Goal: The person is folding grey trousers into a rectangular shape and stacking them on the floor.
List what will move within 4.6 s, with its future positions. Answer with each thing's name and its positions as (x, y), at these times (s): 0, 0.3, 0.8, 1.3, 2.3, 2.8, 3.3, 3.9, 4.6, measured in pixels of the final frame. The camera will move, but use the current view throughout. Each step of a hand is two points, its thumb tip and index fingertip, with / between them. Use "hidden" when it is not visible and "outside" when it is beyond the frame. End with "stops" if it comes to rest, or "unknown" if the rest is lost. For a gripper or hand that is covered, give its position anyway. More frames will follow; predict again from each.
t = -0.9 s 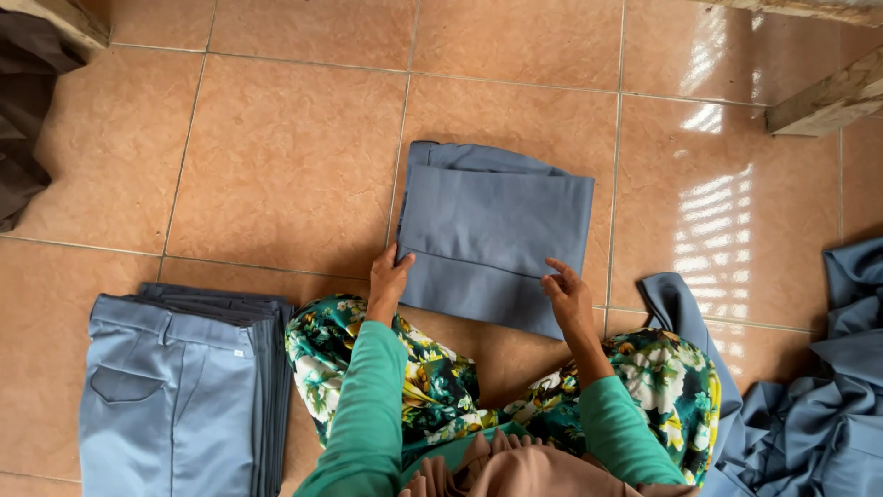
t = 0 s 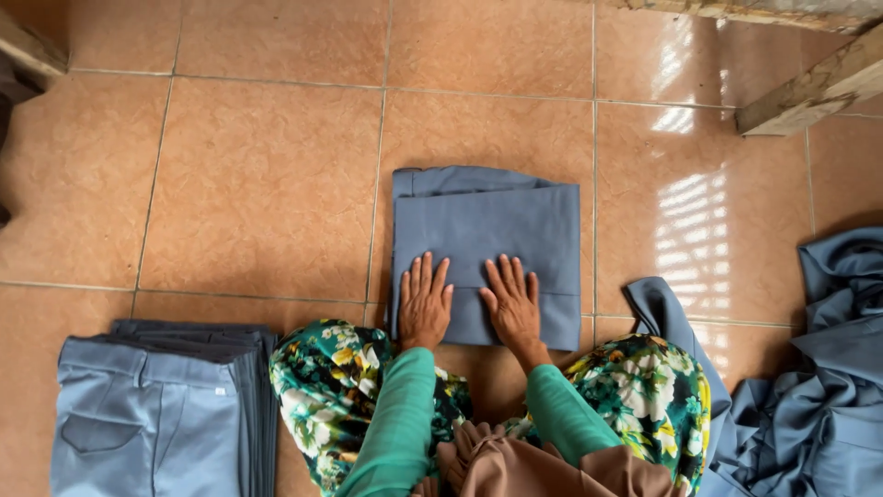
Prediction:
folded grey trousers: (486, 257) (483, 254) (484, 251) (485, 250) (488, 250) (488, 254) (495, 251) (477, 280) (475, 243)
left hand: (450, 287)/(445, 259) (445, 288)/(441, 260) (445, 285)/(444, 256) (447, 288)/(443, 257) (447, 285)/(446, 256) (447, 283)/(445, 256) (431, 279)/(390, 262) (436, 313)/(423, 312) (483, 310)/(494, 311)
right hand: (482, 291)/(488, 262) (537, 271)/(552, 248) (548, 236)/(556, 213) (514, 178)/(532, 199) (546, 270)/(559, 244) (533, 294)/(552, 266) (507, 343)/(532, 295) (530, 343)/(525, 297) (524, 294)/(527, 291)

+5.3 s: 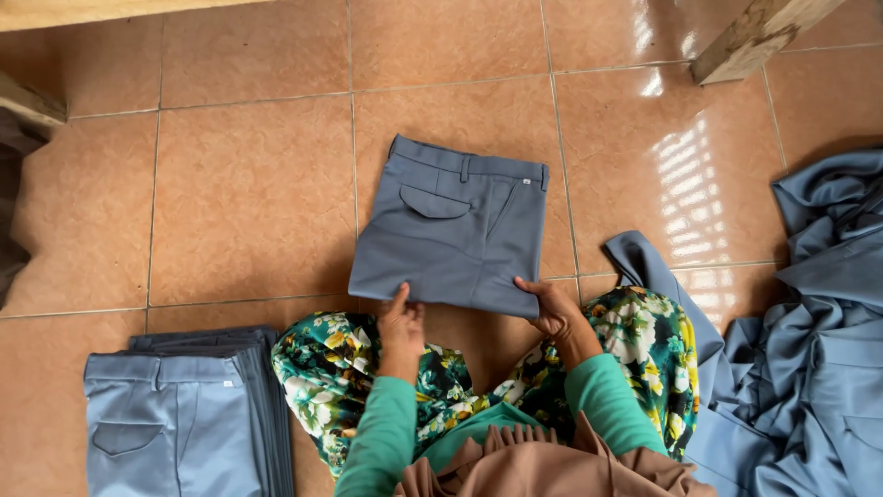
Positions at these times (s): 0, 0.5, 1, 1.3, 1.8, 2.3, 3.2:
folded grey trousers: (453, 229) (455, 236) (454, 237) (455, 237) (450, 237) (443, 242) (246, 329)
left hand: (407, 285)/(390, 290) (457, 277)/(445, 250) (420, 261)/(410, 235) (402, 255)/(377, 233) (469, 317)/(461, 331) (455, 305)/(434, 310) (208, 413)/(191, 387)
right hand: (517, 279)/(514, 273) (516, 261)/(528, 238) (478, 267)/(491, 234) (479, 266)/(492, 234) (479, 262)/(491, 232) (534, 245)/(551, 248) (312, 226)/(318, 200)

